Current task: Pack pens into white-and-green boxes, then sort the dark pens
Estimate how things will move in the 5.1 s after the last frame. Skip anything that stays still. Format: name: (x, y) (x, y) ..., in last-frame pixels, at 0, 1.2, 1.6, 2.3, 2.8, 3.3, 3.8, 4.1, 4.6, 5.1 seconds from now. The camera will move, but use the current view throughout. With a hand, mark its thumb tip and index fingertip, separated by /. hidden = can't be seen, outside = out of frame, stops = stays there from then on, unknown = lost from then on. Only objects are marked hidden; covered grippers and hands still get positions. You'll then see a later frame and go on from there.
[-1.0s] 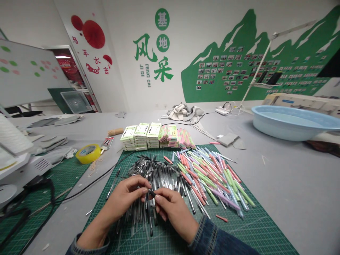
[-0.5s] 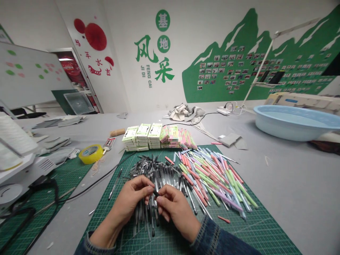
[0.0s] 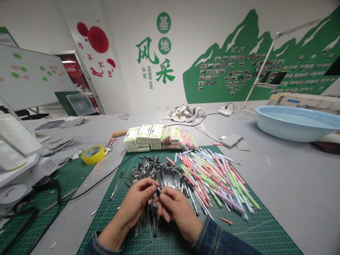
clear pen with black grip: (158, 193) (158, 192) (159, 193) (159, 189) (110, 174) (113, 180) (116, 187) stops
left hand: (158, 186)/(159, 186) (156, 184)/(159, 180) (155, 185)/(159, 181) (160, 187)/(163, 183) (115, 173)/(114, 175) (129, 172)/(130, 169) (146, 177)/(148, 176) (149, 178)/(148, 180) (146, 174)/(145, 179) (152, 177)/(155, 169)
right hand: (159, 193)/(158, 201) (160, 193)/(157, 202) (160, 193)/(157, 202) (161, 191)/(158, 197) (162, 190)/(161, 192) (164, 190)/(162, 192) (164, 191)/(163, 192) (164, 191)/(162, 191) (164, 190)/(162, 190) (163, 204)/(155, 195)

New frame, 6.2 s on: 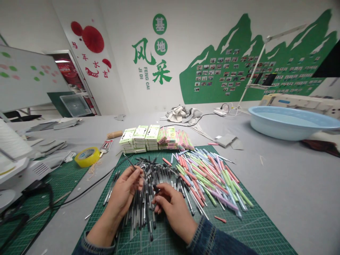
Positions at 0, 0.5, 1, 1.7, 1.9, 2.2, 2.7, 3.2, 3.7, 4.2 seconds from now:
left hand: (143, 172)/(143, 172) (144, 173)/(145, 174) (140, 172)/(143, 170) (141, 178)/(144, 177) (141, 178)/(144, 179) (142, 178)/(144, 180) (147, 176)/(147, 174) (148, 181)/(149, 180) (150, 185)/(151, 185) (152, 182)/(152, 169)
right hand: (156, 197)/(154, 190) (155, 199)/(152, 192) (156, 195)/(156, 190) (159, 193)/(158, 188) (159, 193)/(159, 188) (159, 193)/(158, 188) (159, 194)/(155, 188) (160, 195)/(155, 187) (159, 197)/(157, 192) (156, 193)/(155, 197)

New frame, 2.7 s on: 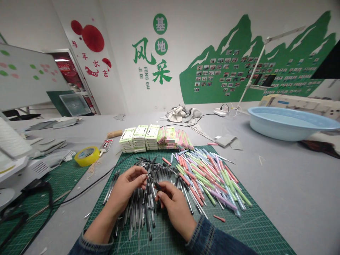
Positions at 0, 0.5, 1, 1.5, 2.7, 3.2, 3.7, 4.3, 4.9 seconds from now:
clear pen with black grip: (158, 187) (157, 187) (156, 189) (155, 188) (154, 189) (120, 177) (110, 178) (106, 187) (106, 187)
left hand: (147, 175)/(147, 174) (148, 180)/(149, 179) (150, 184)/(151, 184) (152, 181)/(152, 168) (152, 181)/(155, 181) (123, 169)/(124, 169) (112, 177)/(112, 177) (149, 180)/(151, 174) (149, 178)/(150, 175)
right hand: (159, 193)/(155, 188) (159, 194)/(155, 187) (159, 197)/(157, 191) (156, 192)/(154, 196) (156, 192)/(153, 199) (159, 187)/(155, 190) (159, 188)/(157, 190) (160, 191)/(157, 189) (159, 208)/(152, 202)

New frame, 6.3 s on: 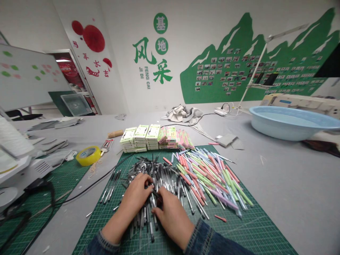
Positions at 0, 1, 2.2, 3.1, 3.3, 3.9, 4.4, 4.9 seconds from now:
clear pen with black grip: (158, 198) (154, 190) (151, 195) (157, 188) (157, 188) (157, 189) (154, 191) (154, 192)
left hand: (150, 186)/(153, 184) (135, 168)/(137, 168) (135, 167)/(136, 168) (123, 192)/(125, 192) (122, 193)/(125, 193) (134, 180)/(134, 179) (148, 185)/(148, 184) (150, 189)/(151, 188)
right hand: (156, 211)/(157, 200) (156, 194)/(151, 191) (153, 198)/(146, 199) (158, 190)/(155, 191) (158, 190)/(155, 191) (157, 192)/(154, 192) (156, 195)/(151, 192) (156, 197)/(157, 199)

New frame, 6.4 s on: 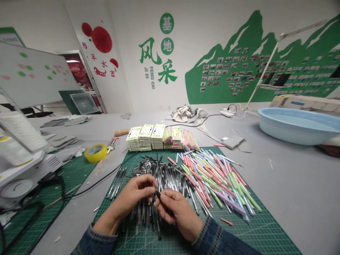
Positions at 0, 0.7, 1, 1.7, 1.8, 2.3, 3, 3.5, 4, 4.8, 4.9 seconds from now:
clear pen with black grip: (158, 194) (113, 171) (115, 175) (113, 184) stops
clear pen with black grip: hidden hidden hidden hidden hidden hidden (159, 202) (162, 199) (159, 193) (159, 198) (159, 200)
left hand: (157, 190)/(158, 188) (115, 172)/(114, 172) (118, 174)/(120, 171) (96, 204)/(97, 204) (105, 192)/(104, 193) (139, 180)/(140, 179) (146, 182)/(145, 183) (150, 182)/(148, 185) (130, 166)/(129, 168) (127, 166)/(126, 166) (137, 171)/(137, 170)
right hand: (161, 193)/(157, 205) (166, 186)/(162, 193) (165, 187)/(162, 192) (165, 188)/(163, 192) (165, 188)/(163, 191) (157, 209)/(153, 204) (164, 209)/(157, 199) (164, 205)/(159, 194) (163, 196)/(158, 191) (161, 200)/(156, 197) (160, 201)/(156, 197)

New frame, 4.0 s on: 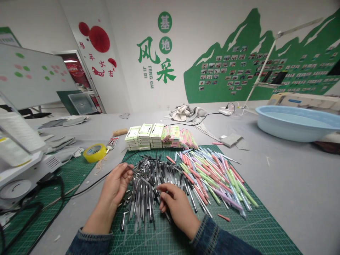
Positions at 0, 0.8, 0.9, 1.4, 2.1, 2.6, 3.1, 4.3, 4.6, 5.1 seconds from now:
clear pen with black grip: (157, 191) (157, 196) (157, 197) (161, 191) (162, 193) (163, 195) (164, 196) (161, 189) (157, 189) (160, 183)
left hand: (129, 165)/(128, 167) (126, 165)/(124, 165) (136, 170)/(136, 169) (130, 186)/(130, 187) (147, 170)/(149, 168) (157, 176)/(158, 174) (159, 178)/(161, 178) (158, 182)/(158, 185) (154, 176)/(154, 178) (163, 181)/(166, 180)
right hand: (162, 194)/(157, 189) (159, 198)/(155, 195) (158, 199)/(155, 195) (161, 193)/(159, 187) (162, 189)/(159, 187) (162, 187)/(160, 188) (159, 192)/(164, 191) (161, 189)/(157, 198) (159, 189)/(156, 195) (163, 185)/(158, 189)

